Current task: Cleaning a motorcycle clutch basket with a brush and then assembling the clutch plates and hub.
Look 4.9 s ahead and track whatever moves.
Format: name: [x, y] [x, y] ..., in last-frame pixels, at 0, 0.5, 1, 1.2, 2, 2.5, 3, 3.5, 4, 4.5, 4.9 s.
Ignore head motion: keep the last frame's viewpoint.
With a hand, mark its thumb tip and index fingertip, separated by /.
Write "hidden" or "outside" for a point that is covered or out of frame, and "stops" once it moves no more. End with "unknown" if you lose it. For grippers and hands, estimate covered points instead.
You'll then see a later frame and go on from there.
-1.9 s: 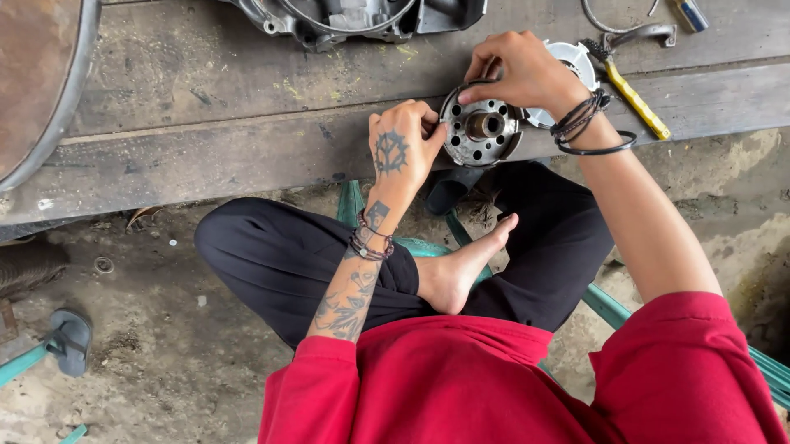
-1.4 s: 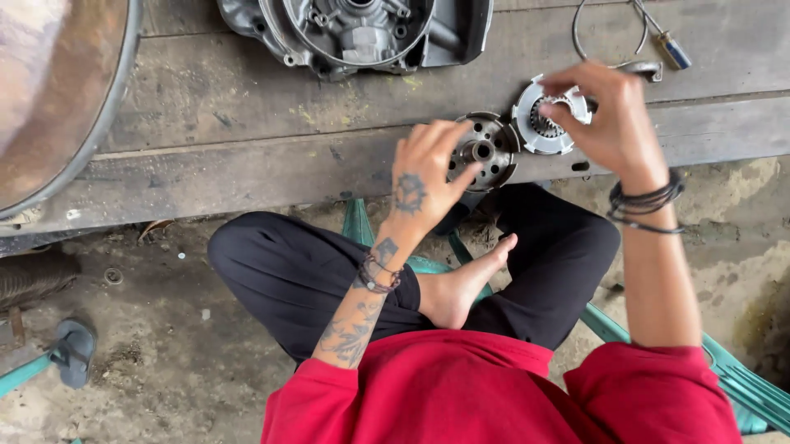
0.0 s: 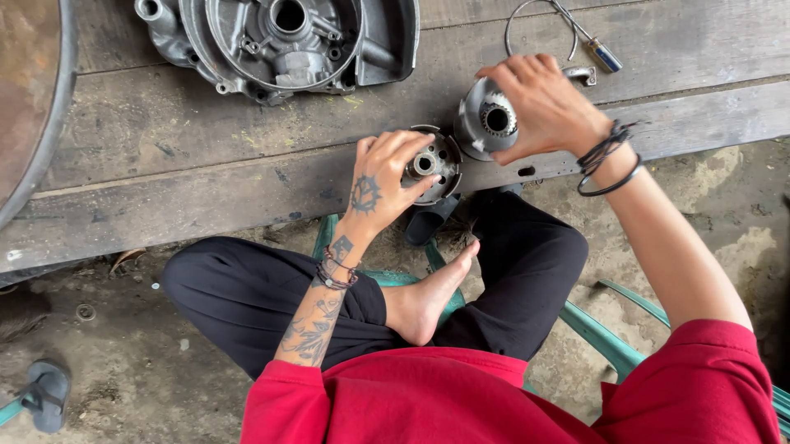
round metal clutch basket: [426, 164] [406, 137] stops
clutch hub with gear: [492, 125] [494, 127] [512, 101] [481, 117] [438, 163] [433, 162] [422, 163] [436, 164] [408, 132] stops
stack of clutch plates: [496, 115] [621, 92] [610, 118] [621, 118] [621, 118] [621, 118] [621, 118] [621, 118] [596, 95] [592, 98] [620, 103]
left hand: [437, 177]/[436, 137] [491, 143]/[507, 99] [516, 113]/[533, 67] [488, 135]/[508, 85] [444, 180]/[458, 148] [444, 175]/[452, 145] [436, 179]/[438, 148] [446, 186]/[469, 157] [523, 214]/[540, 195] [533, 177]/[544, 162] [618, 81]/[622, 96]
right hand: [497, 156]/[484, 69] [605, 133]/[642, 39] [604, 153]/[643, 67] [643, 147]/[715, 89] [597, 217]/[607, 207] [592, 215]/[602, 206] [588, 214]/[598, 205] [615, 202]/[626, 193] [581, 132]/[629, 57] [581, 127]/[619, 69] [604, 144]/[646, 64]

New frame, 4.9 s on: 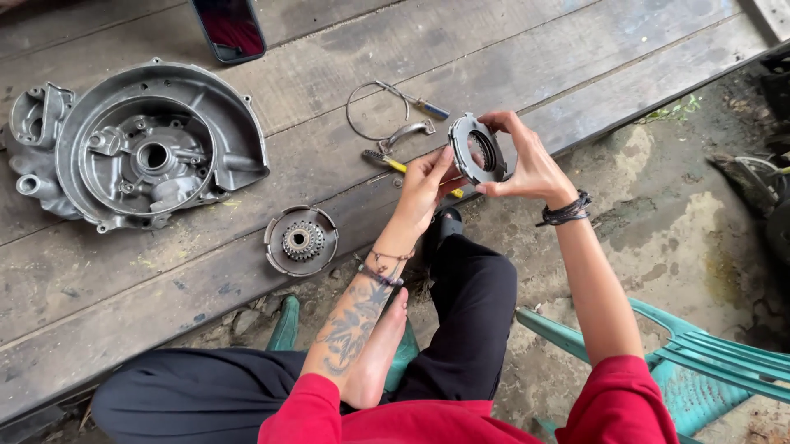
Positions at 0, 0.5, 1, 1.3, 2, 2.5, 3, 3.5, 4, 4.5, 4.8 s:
stack of clutch plates: [478, 150] [417, 177] [385, 205] [372, 206] stops
inner-toothed steel clutch disc: hidden [315, 222] [273, 268] [296, 250] [289, 254] [292, 252] [307, 245] [303, 255] stops
left hand: [452, 144]/[467, 151] [287, 245]/[302, 230] [241, 286]/[257, 268] [265, 259]/[282, 249] [272, 260]/[268, 235] [288, 270]/[277, 234] [300, 266]/[282, 241] [298, 278]/[274, 259] [301, 279]/[280, 262] [304, 277]/[287, 256] [299, 280]/[289, 257]
right hand: [475, 191]/[479, 116] [423, 220]/[412, 150] [388, 243]/[376, 189] [364, 256]/[350, 186] [290, 298]/[296, 231] [295, 293]/[312, 229] [317, 286]/[327, 236] [338, 261]/[324, 233] [334, 264]/[321, 231] [340, 274]/[331, 246] [347, 251]/[344, 214]

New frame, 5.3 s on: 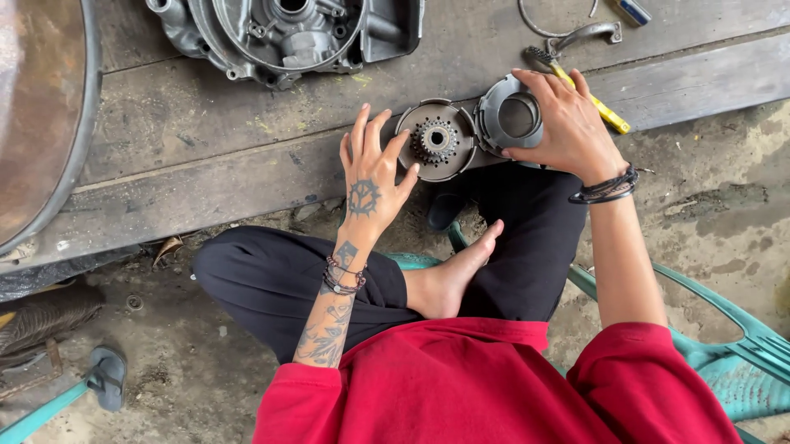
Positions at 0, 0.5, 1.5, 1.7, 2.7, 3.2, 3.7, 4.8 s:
tabbed grey friction ring: [515, 116] [516, 162] [439, 136] stops
left hand: [413, 166]/[406, 134] [456, 167]/[454, 133] [425, 172]/[405, 109] [421, 175]/[403, 109] [405, 168]/[417, 102] [408, 161]/[422, 98] [416, 172]/[421, 94] [442, 186]/[417, 88]
right hand: [511, 154]/[516, 71] [558, 202]/[531, 93] [456, 173]/[473, 110] [456, 173]/[468, 109] [454, 181]/[474, 119] [442, 186]/[475, 124] [450, 186]/[473, 116] [474, 178]/[459, 91]

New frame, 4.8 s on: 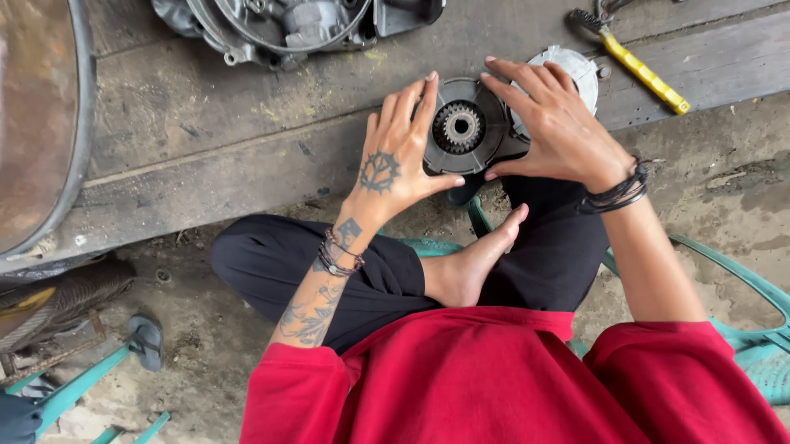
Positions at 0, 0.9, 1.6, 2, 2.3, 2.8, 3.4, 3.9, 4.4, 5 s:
yellow-handled wire brush: [633, 64] [633, 64] [633, 64] [613, 59] [637, 107] [587, 111] [574, 17] [599, 51] [616, 110] [598, 167]
left hand: [460, 179]/[435, 72] [476, 164]/[486, 90] [493, 176]/[486, 80] [479, 179]/[447, 85] [476, 184]/[419, 97] [474, 174]/[423, 92] [472, 179]/[430, 97] [470, 183]/[426, 94] [470, 180]/[427, 88] [474, 181]/[433, 89]
right hand: [496, 173]/[483, 76] [502, 169]/[516, 119] [550, 108]/[562, 104] [619, 78]/[633, 53] [598, 97]/[608, 76] [534, 96]/[523, 98] [575, 11]/[558, 28] [595, 53]/[574, 61] [623, 102]/[576, 107] [577, 154]/[553, 149]

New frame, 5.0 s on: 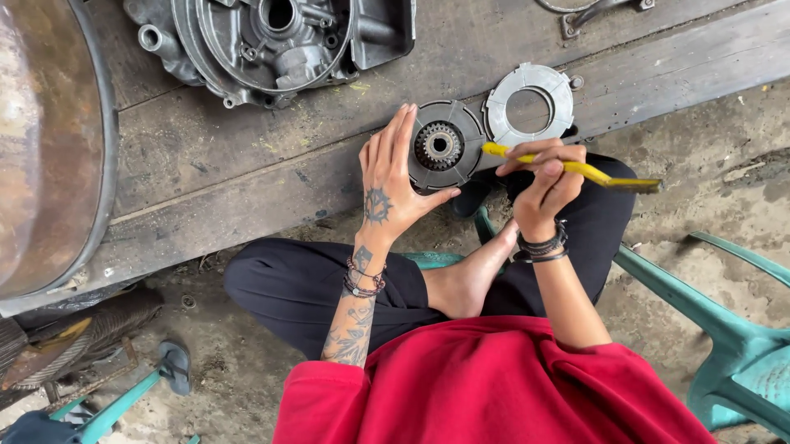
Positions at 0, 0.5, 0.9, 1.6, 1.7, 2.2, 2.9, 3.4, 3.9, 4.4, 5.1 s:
yellow-handled wire brush: [573, 168] [541, 200] [570, 190] [581, 57] stops
left hand: [466, 189]/[416, 106] [471, 186]/[418, 103] [472, 192]/[424, 101] [446, 161]/[447, 117] [454, 169]/[445, 103] [461, 180]/[448, 93] [415, 115]/[424, 96] [408, 113]/[416, 100] [469, 123]/[414, 96] [410, 124]/[397, 112] [404, 171]/[393, 153]
right hand: [556, 156]/[536, 153] [534, 196]/[519, 184] [560, 182]/[548, 174] [582, 77]/[608, 60] [535, 118]/[546, 115] [489, 132]/[488, 139] [488, 130]/[483, 146] [483, 131]/[483, 145] [490, 121]/[501, 149] [479, 117]/[484, 100] [463, 118]/[453, 99]

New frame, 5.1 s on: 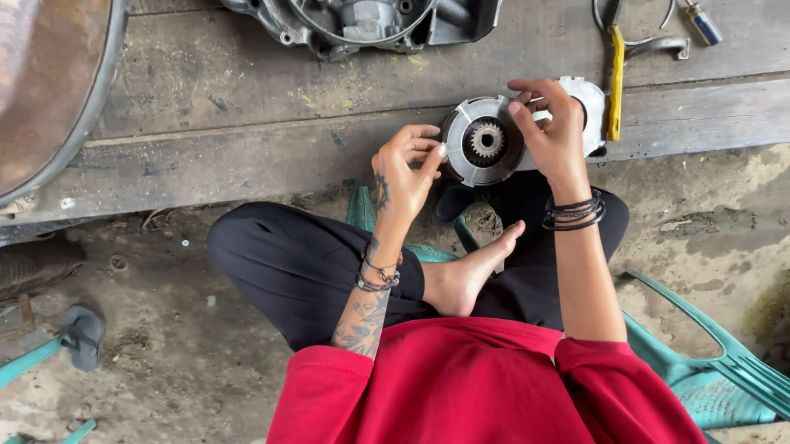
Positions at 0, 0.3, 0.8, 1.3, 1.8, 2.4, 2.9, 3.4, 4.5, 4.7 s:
round metal clutch basket: [483, 141] [486, 138] [486, 139] [489, 138] [489, 140] [489, 142] [494, 143] [499, 136] stops
clutch hub with gear: [486, 141] [489, 137] [489, 138] [492, 137] [492, 139] [491, 142] [495, 142] [499, 135] [498, 127] [498, 134]
tabbed grey friction ring: [484, 141] [486, 138] [486, 139] [489, 138] [489, 140] [489, 142] [494, 143] [499, 136] stops
left hand: [446, 152]/[438, 131] [444, 149]/[434, 130] [441, 146]/[430, 126] [442, 149]/[428, 126] [443, 148]/[429, 125] [445, 148]/[429, 123] [444, 146]/[431, 116] [461, 147]/[447, 115] [471, 155]/[474, 89] [471, 147]/[473, 85]
right hand: [514, 111]/[509, 91] [521, 126]/[515, 103] [508, 125]/[508, 95] [508, 124]/[508, 95] [506, 123]/[508, 96] [490, 170]/[512, 149] [478, 183]/[494, 171] [498, 181]/[539, 129] [521, 152]/[519, 88] [519, 152]/[512, 78]

